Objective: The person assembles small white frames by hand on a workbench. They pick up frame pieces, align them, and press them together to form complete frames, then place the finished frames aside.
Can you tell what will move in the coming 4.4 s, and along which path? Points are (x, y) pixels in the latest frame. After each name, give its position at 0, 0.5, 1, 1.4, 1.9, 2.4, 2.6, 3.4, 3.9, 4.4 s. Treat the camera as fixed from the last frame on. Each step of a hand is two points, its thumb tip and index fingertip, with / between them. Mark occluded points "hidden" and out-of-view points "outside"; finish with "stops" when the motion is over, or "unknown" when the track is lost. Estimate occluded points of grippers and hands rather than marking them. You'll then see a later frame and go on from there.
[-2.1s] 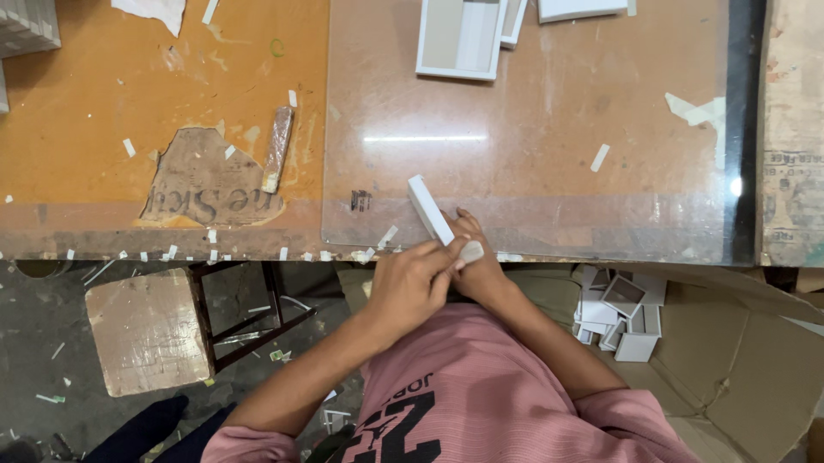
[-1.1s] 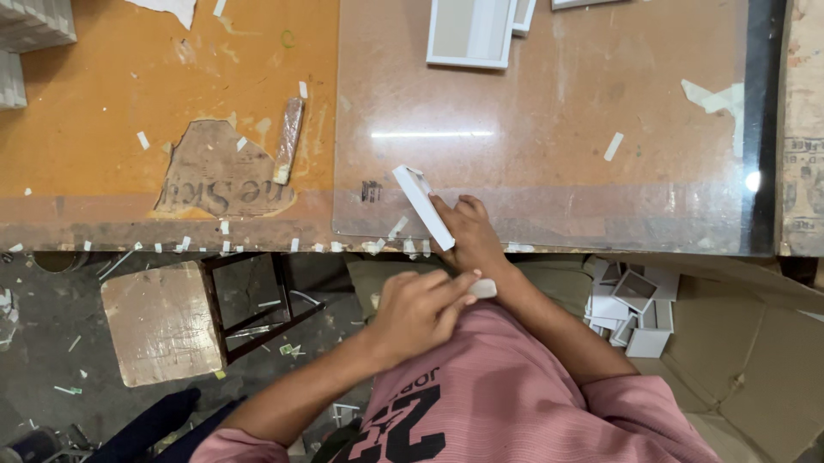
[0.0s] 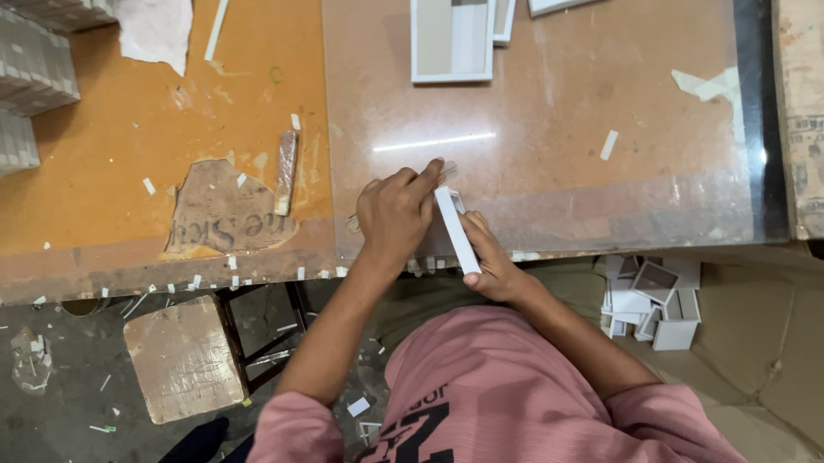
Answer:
white square box frame: (457, 230) (457, 240) (452, 231) (432, 229) (422, 217) (433, 225) (442, 228) (460, 214) (461, 202) (452, 199)
flat metal smoothing tool: (438, 177) (453, 209) (429, 288) (408, 209) (454, 242) (419, 224) (442, 230) (400, 246) (381, 205) (367, 206)
left hand: (434, 188)/(438, 168) (445, 220)/(452, 197) (427, 293)/(421, 271) (405, 220)/(403, 196) (446, 256)/(447, 227) (417, 235)/(415, 215) (445, 233)/(440, 212) (401, 258)/(396, 238) (402, 198)/(404, 184) (387, 197)/(387, 191)
right hand: (468, 284)/(450, 213) (460, 291)/(445, 219) (460, 254)/(444, 221) (461, 251)/(445, 237) (460, 249)/(447, 239) (456, 271)/(444, 241) (459, 267)/(449, 235) (444, 276)/(447, 232) (437, 265)/(439, 226) (449, 261)/(442, 239)

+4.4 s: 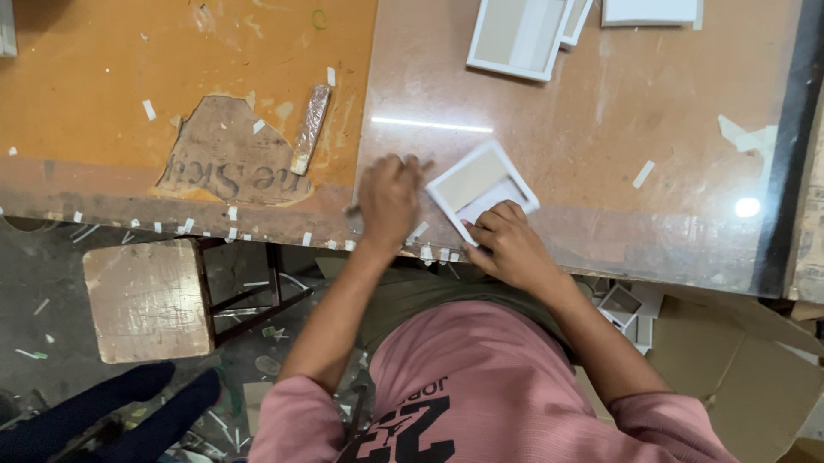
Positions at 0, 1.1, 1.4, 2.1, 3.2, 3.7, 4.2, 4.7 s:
white square box frame: (482, 192) (496, 202) (478, 196) (477, 194) (487, 191) (698, 338) hidden hidden
white square box frame: (519, 33) (519, 33) (519, 33) (519, 33) (519, 33) (519, 33) (517, 37) (493, 219)
flat metal smoothing tool: (394, 185) (427, 192) (443, 148) (408, 221) (422, 219) (381, 220) (380, 222) (416, 188)
left hand: (416, 180)/(418, 173) (428, 197)/(437, 180) (468, 164)/(470, 150) (422, 218)/(423, 206) (438, 224)/(450, 209) (402, 215)/(406, 203) (401, 225)/(402, 204) (436, 190)/(455, 169)
right hand: (468, 254)/(465, 230) (506, 237)/(520, 182) (461, 234)/(494, 183) (465, 238)/(493, 201) (472, 235)/(479, 206) (645, 348)/(691, 324) (485, 100)/(512, 70) (471, 262)/(499, 240)

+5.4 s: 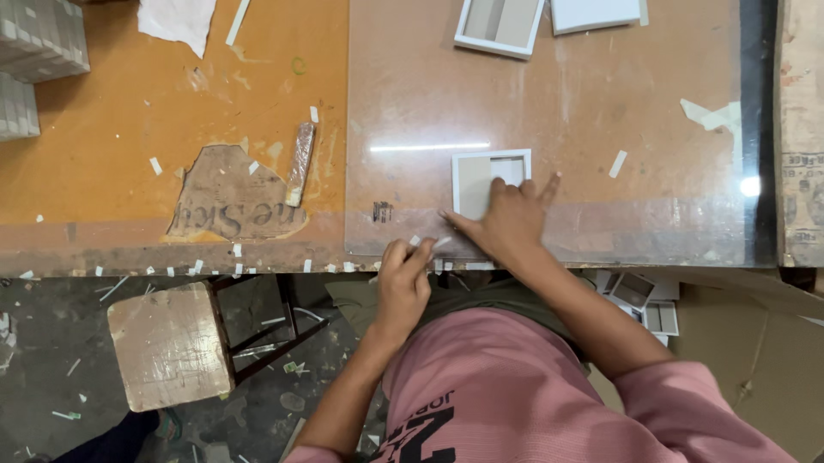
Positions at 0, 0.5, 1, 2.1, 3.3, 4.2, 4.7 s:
white square box frame: (491, 185) (489, 211) (487, 208) (496, 218) (501, 221) (501, 217) (498, 212)
flat metal smoothing tool: (418, 253) (418, 186) (423, 274) (431, 199) (432, 255) (416, 274) (419, 222)
left hand: (422, 264)/(435, 241) (436, 187)/(451, 170) (428, 279)/(446, 257) (449, 201)/(466, 184) (435, 263)/(448, 241) (415, 290)/(430, 271) (415, 231)/(428, 206)
right hand: (450, 217)/(498, 193) (470, 259)/(473, 208) (464, 268)/(479, 206) (461, 268)/(486, 250) (474, 260)/(484, 219) (464, 269)/(493, 237) (494, 257)/(511, 245)

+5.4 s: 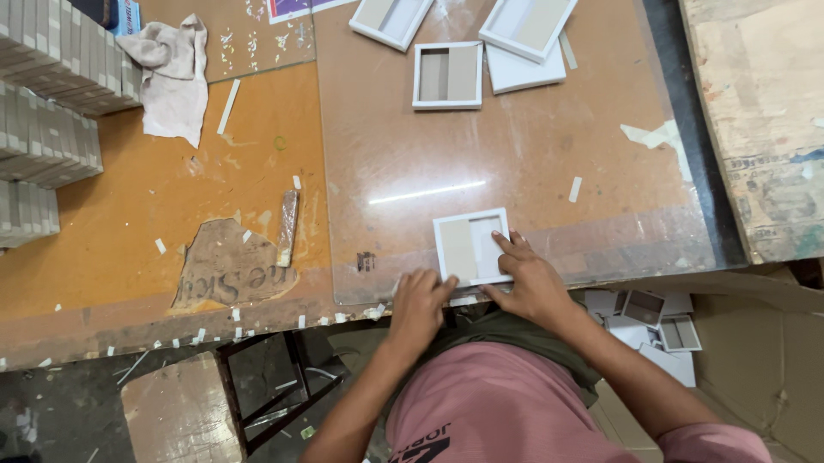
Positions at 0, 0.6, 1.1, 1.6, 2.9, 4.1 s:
white square box frame: (472, 248) (465, 231) (458, 235) (464, 234) hidden hidden
white square box frame: (448, 75) (448, 75) (448, 75) (448, 75) (448, 75) (457, 253)
flat metal smoothing tool: (431, 291) (417, 237) (415, 209) (411, 245) (368, 250) (410, 273)
left hand: (436, 293)/(455, 277) (428, 240)/(443, 219) (435, 216)/(453, 199) (421, 253)/(424, 228) (389, 234)/(384, 219) (421, 274)/(428, 257)
right hand: (488, 288)/(506, 276) (446, 272)/(479, 209) (454, 275)/(482, 200) (459, 280)/(510, 203) (610, 335)/(691, 302) (448, 299)/(456, 269)

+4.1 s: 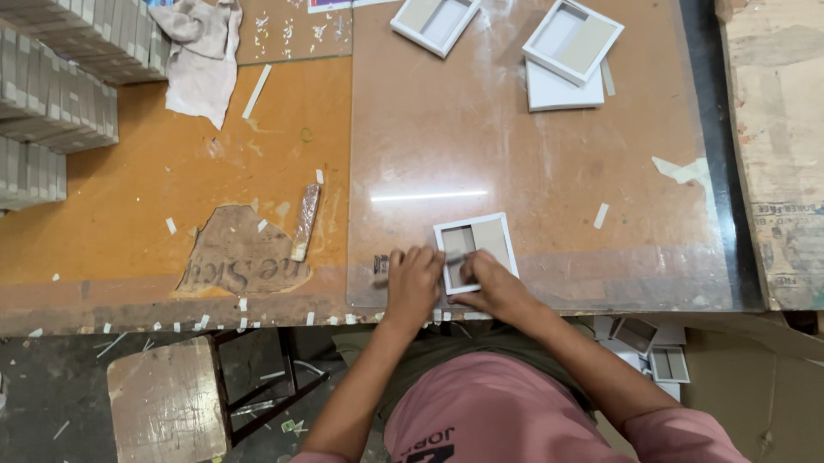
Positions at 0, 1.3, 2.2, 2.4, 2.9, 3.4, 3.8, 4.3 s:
white square box frame: (476, 253) (462, 264) (467, 262) (465, 266) (477, 267) (481, 274) (471, 270) (468, 263)
flat metal smoothing tool: (422, 269) (408, 278) (409, 259) (411, 309) (411, 236) (411, 277) (401, 282) (398, 269)
left hand: (433, 271)/(442, 255) (419, 279)/(433, 265) (423, 259)/(433, 243) (420, 316)/(430, 299) (436, 243)/(433, 226) (421, 283)/(435, 270) (404, 285)/(410, 270) (400, 277)/(403, 259)
right hand: (456, 300)/(467, 271) (454, 303)/(467, 292) (457, 303)/(456, 258) (457, 312)/(456, 260) (457, 301)/(479, 297) (461, 308)/(482, 304) (455, 282)/(454, 254) (481, 298)/(460, 260)

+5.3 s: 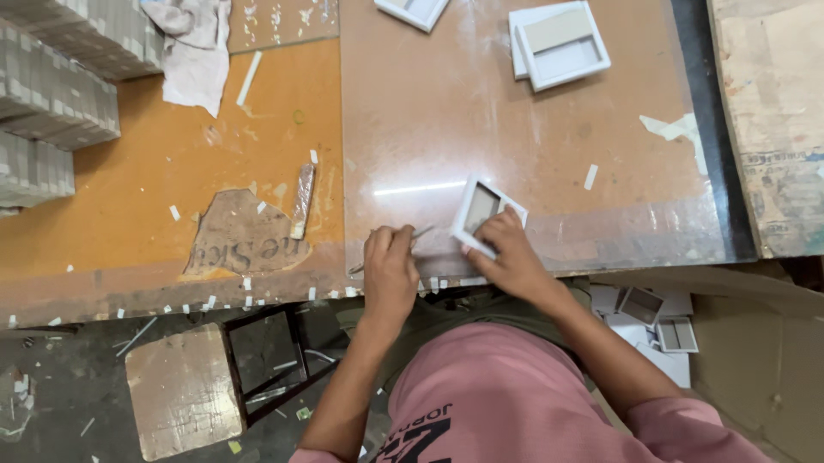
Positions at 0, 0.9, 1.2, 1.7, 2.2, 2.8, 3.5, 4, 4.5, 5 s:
white square box frame: (488, 219) (476, 237) (473, 240) (448, 232) (454, 236) (463, 238) (460, 239) (463, 239) (439, 229) (435, 220)
flat metal smoothing tool: (393, 250) (464, 303) (451, 253) (455, 235) (419, 203) (452, 230) (433, 222) (454, 257) (438, 243) (453, 247)
left hand: (403, 252)/(411, 228) (480, 309)/(507, 280) (455, 258)/(478, 223) (443, 252)/(459, 218) (425, 217)/(433, 180) (451, 242)/(451, 231) (424, 232)/(432, 209) (457, 263)/(455, 244) (436, 249)/(444, 221) (440, 260)/(446, 257)
right hand: (471, 249)/(474, 240) (479, 224)/(467, 212) (485, 217)/(463, 211) (463, 270)/(460, 249) (478, 261)/(461, 245) (452, 283)/(457, 244) (469, 282)/(471, 265) (464, 271)/(465, 259) (447, 259)/(447, 230) (447, 256)/(443, 218)

